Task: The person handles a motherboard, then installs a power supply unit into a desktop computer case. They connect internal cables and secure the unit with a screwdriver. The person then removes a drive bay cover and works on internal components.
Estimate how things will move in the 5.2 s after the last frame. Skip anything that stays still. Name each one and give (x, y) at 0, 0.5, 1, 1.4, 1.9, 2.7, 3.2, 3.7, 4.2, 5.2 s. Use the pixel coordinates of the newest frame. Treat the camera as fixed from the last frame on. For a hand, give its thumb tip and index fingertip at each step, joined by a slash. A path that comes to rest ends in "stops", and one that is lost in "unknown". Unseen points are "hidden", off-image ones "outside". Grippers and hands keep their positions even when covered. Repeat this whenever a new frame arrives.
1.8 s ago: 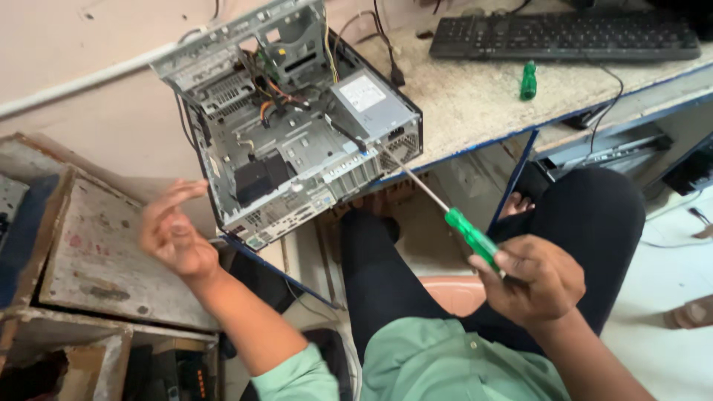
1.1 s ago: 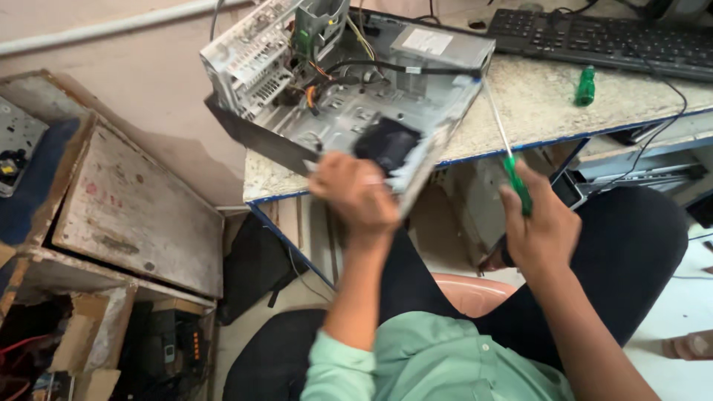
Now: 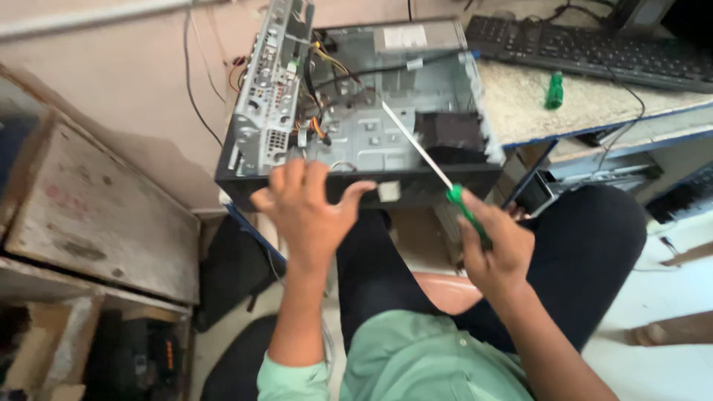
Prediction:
long green-handled screwdriver: (456, 195) (475, 174) (415, 178) (419, 189) (397, 233) (414, 139) (437, 202) (497, 212) (390, 196) (346, 227)
black plastic fan shroud: (450, 136) (467, 115) (455, 103) (456, 110) (448, 98) (463, 102) (490, 58) (512, 58) stops
left hand: (376, 177)/(327, 172) (405, 168)/(361, 171) (392, 168)/(350, 167) (387, 166)/(343, 167) (385, 166)/(344, 167) (377, 168)/(342, 167) (372, 169)/(340, 165) (375, 168)/(341, 162) (374, 185)/(357, 177) (240, 203)/(230, 172)
right hand: (464, 214)/(470, 192) (455, 203)/(469, 181) (376, 240)/(363, 229) (387, 220)/(400, 208) (370, 286)/(367, 276) (395, 176)/(402, 174) (377, 252)/(398, 251) (457, 236)/(462, 225) (396, 282)/(409, 267) (358, 322)/(370, 304)

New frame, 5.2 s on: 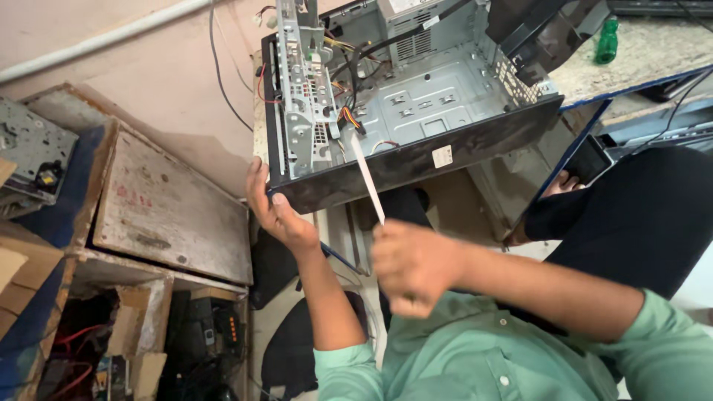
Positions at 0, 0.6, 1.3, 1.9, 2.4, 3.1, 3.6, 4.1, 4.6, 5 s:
long green-handled screwdriver: (379, 212) (360, 200) (306, 185) (403, 165) (400, 116) (401, 109) (407, 106) (406, 97) (462, 91) (639, 4)
left hand: (277, 195)/(266, 166) (281, 186)/(271, 158) (288, 196)/(281, 178) (258, 164)/(263, 156) (270, 8)/(291, 30) (260, 19)/(276, 44) (237, 17)/(265, 41) (241, 14)/(268, 40) (236, 15)/(270, 36) (259, 14)/(279, 31)
right hand: (395, 302)/(407, 285) (376, 275)/(386, 256) (292, 293)/(309, 249) (384, 249)/(412, 234) (379, 142)/(401, 120) (384, 136)/(401, 116) (389, 133)/(410, 112) (383, 114)/(399, 96) (483, 110)/(489, 67) (636, 15)/(651, 17)

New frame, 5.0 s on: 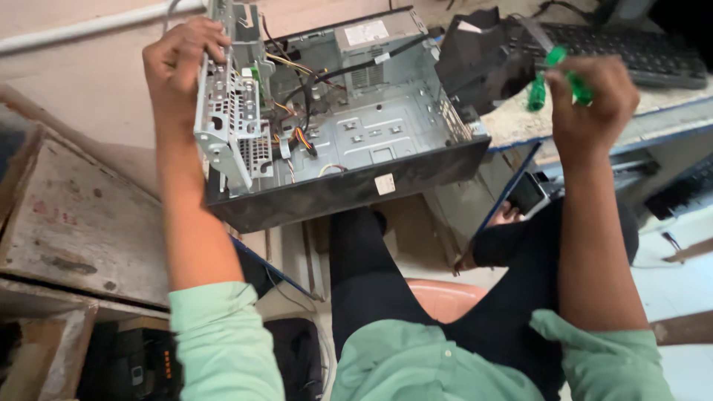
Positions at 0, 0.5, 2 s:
open desktop computer case: (334, 117) (352, 127) (352, 127)
long green-handled screwdriver: (557, 58) (491, 114) (490, 126)
left hand: (194, 31)/(221, 51) (425, 119)/(406, 99) unknown
right hand: (556, 67)/(567, 70) (482, 120)/(489, 106) (482, 133)/(483, 118)

